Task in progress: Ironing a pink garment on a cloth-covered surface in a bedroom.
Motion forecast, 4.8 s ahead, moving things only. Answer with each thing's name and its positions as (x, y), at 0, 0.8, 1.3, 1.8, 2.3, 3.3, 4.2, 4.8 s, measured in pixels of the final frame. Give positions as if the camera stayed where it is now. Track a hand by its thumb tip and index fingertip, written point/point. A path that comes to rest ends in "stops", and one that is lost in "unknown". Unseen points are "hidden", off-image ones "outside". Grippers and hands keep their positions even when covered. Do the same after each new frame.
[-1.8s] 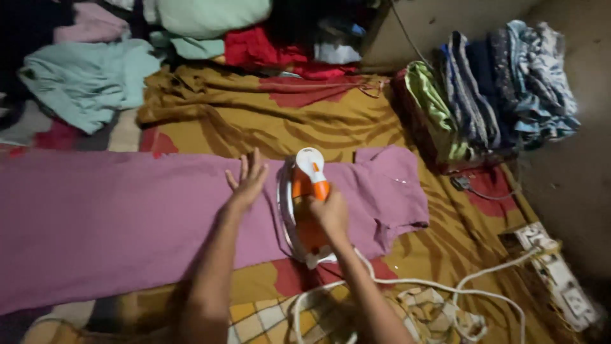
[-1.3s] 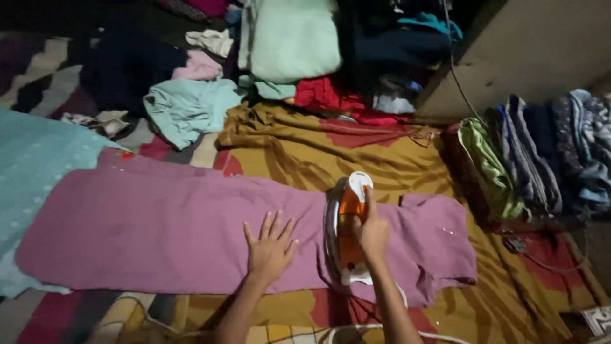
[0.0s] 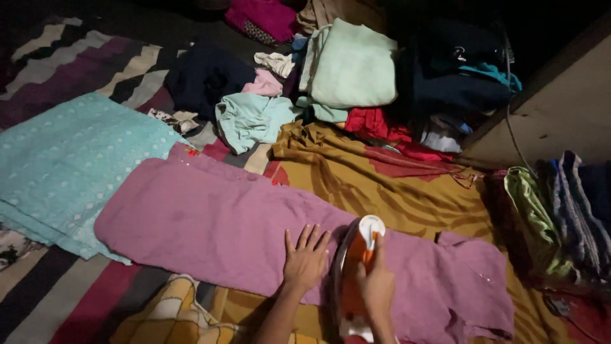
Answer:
orange and white iron: (359, 279) (352, 263) (346, 262) (341, 246) (322, 272) (313, 250) (306, 240) (306, 240)
left hand: (327, 252)/(327, 231) (322, 248)/(322, 232) (303, 243)/(290, 213) (302, 240)/(289, 210) (296, 239)/(287, 211) (289, 234)/(287, 215) (284, 216)/(280, 203) (276, 230)/(270, 202)
right hand: (362, 263)/(385, 233) (354, 250)/(375, 220) (352, 255)/(369, 221) (348, 241)/(366, 210) (329, 277)/(345, 239) (317, 248)/(332, 212) (315, 233)/(326, 199) (314, 239)/(325, 203)

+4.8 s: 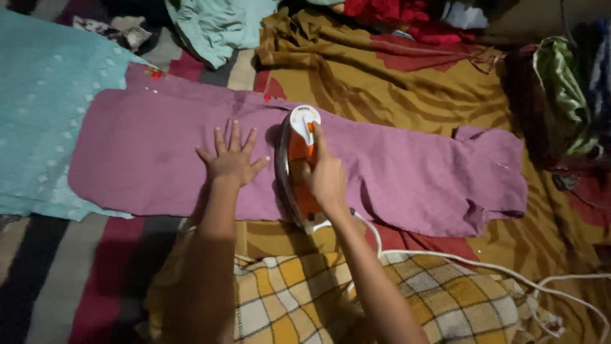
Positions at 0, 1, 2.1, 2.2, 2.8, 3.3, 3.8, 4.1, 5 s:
orange and white iron: (301, 168) (278, 159) (255, 147) (255, 168) (232, 182) (226, 165) (217, 184) (202, 139) (176, 152)
left hand: (265, 159)/(253, 128) (222, 124)/(208, 103) (215, 123)/(194, 103) (216, 123)/(194, 102) (212, 118)/(190, 100) (193, 110)/(185, 96) (168, 109)/(171, 96) (161, 150)/(147, 131) (116, 144)/(107, 108)
right hand: (309, 166)/(317, 122) (285, 158)/(292, 114) (250, 138)/(269, 97) (254, 163)/(270, 119) (238, 178)/(243, 131) (227, 163)/(238, 113) (220, 177)/(226, 132) (199, 129)/(205, 84) (168, 141)/(173, 89)

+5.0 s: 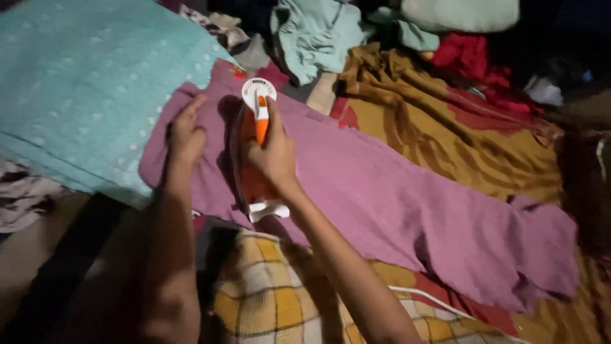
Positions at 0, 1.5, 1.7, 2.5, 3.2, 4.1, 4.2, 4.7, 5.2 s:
orange and white iron: (257, 153) (258, 177) (280, 195) (322, 196) (327, 148) (344, 184) (344, 178) (356, 196) (379, 208)
left hand: (199, 130)/(202, 96) (216, 110)/(204, 97) (222, 121)/(202, 101) (265, 156)/(263, 131) (283, 170)/(274, 139) (283, 166)/(273, 140) (285, 163)/(274, 140) (303, 172)/(301, 151) (322, 171)/(315, 145)
right hand: (254, 141)/(273, 96) (263, 170)/(267, 125) (287, 190)/(288, 144) (334, 194)/(335, 153) (335, 143)/(346, 114) (349, 179)/(365, 163) (349, 179)/(363, 160) (361, 198)/(377, 182) (390, 206)/(405, 191)

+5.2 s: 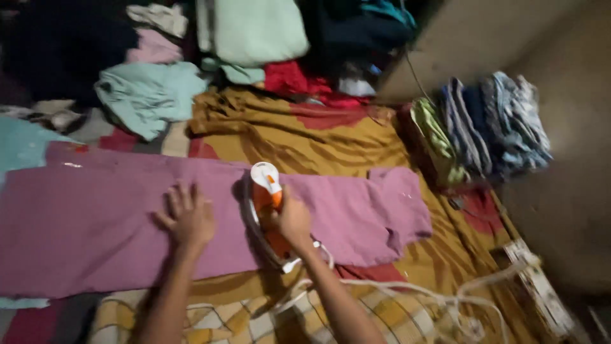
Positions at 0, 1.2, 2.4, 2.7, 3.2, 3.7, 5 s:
orange and white iron: (270, 217) (292, 195) (329, 196) (350, 220) (368, 216) (367, 196) (364, 85)
left hand: (213, 206)/(197, 185) (241, 213)/(224, 189) (239, 209)/(223, 185) (238, 212)/(221, 188) (331, 225)/(327, 204) (338, 221)/(335, 200) (342, 210)/(331, 183)
right hand: (278, 212)/(285, 194) (301, 193)/(309, 179) (340, 196)/(346, 181) (358, 212)/(367, 193) (376, 210)/(386, 201) (376, 193)/(385, 182) (365, 105)/(371, 99)

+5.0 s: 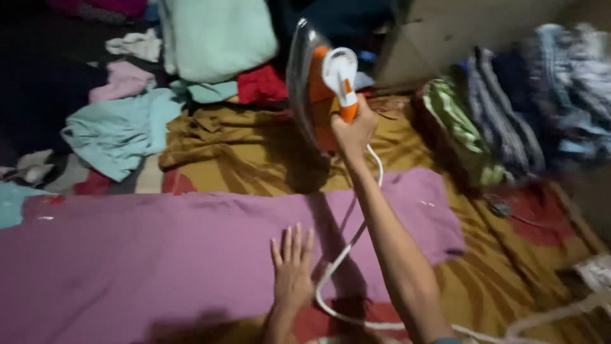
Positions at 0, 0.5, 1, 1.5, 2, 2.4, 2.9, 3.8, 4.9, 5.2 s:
orange and white iron: (323, 91) (325, 115) (336, 142) stops
white iron power cord: (353, 321) (353, 321) (353, 321) (471, 320) (474, 224) (464, 257) (479, 294) stops
left hand: (328, 261)/(308, 228) (326, 259)/(309, 230) (331, 264)/(313, 236) (334, 272)/(314, 238) (336, 274)/(316, 241) (336, 273)/(315, 239) (301, 299)/(295, 259) (228, 316)/(211, 278) (319, 309)/(310, 270) (207, 329)/(196, 298)
right hand: (336, 113)/(344, 104) (336, 140)/(343, 132) (357, 188)/(379, 175) (397, 258)/(404, 251) (481, 166)/(486, 168) (469, 201)/(477, 193) (433, 222)/(470, 198) (382, 267)/(395, 243) (439, 208)/(442, 207) (454, 217)/(466, 214)

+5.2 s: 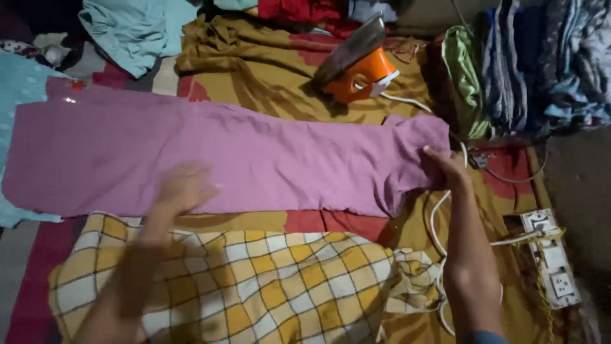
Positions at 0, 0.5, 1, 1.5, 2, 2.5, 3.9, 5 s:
orange and white iron: (358, 69) (358, 69) (358, 69) (358, 69) (358, 69) (358, 69) (358, 69) (363, 81)
pink garment: (224, 158) (226, 165) (226, 159) (207, 163) (195, 146) (154, 144) (89, 156) (160, 153)
left hand: (217, 189)/(209, 167) (344, 157)/(331, 142) (367, 114)/(364, 109) (347, 103)/(349, 94) (204, 81)/(216, 74) (117, 81)/(125, 72) (78, 163)/(57, 120) (212, 165)/(199, 134)
right hand: (426, 152)/(435, 154) (411, 137)/(424, 126) (362, 168)/(380, 131) (369, 156)/(393, 136) (245, 187)/(260, 138) (173, 187)/(165, 140) (137, 146)/(142, 121) (369, 82)/(372, 78)

